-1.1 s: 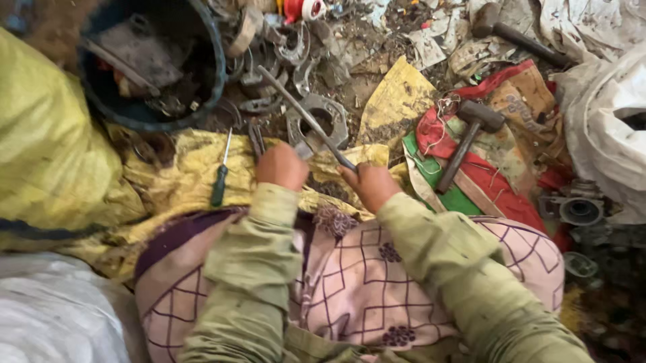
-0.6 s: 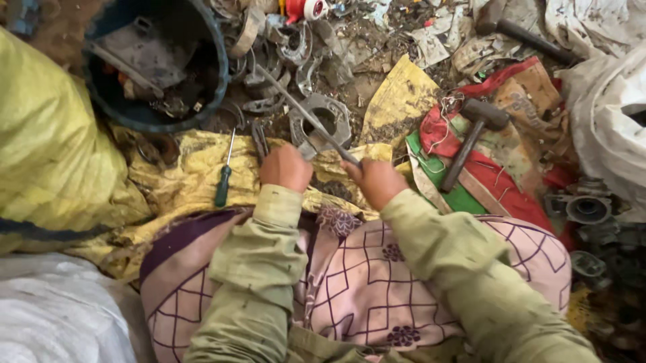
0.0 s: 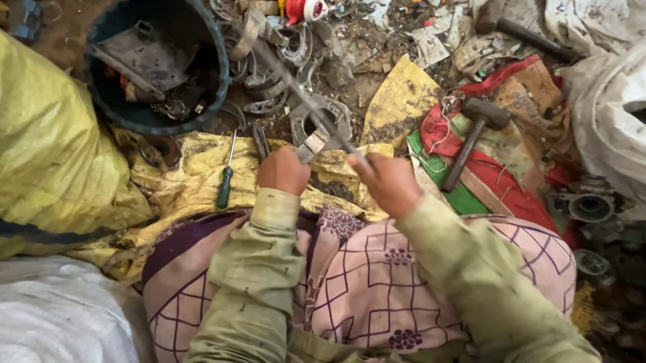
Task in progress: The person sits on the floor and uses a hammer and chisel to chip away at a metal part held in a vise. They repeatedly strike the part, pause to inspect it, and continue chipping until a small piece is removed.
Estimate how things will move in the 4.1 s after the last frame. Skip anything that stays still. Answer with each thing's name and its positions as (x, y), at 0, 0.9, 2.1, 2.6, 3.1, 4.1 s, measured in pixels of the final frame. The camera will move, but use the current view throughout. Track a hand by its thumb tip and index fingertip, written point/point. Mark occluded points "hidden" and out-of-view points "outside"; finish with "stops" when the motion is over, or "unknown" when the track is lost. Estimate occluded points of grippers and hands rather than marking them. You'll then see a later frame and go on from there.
long metal blade: (306, 100) (301, 110) (405, 66) (295, 87) (282, 88) (344, 71)
right hand: (354, 161)/(368, 178) (345, 159)/(365, 174) (382, 167)/(388, 175) (366, 177)/(380, 182) (365, 172)/(373, 184) (375, 167)/(384, 173)

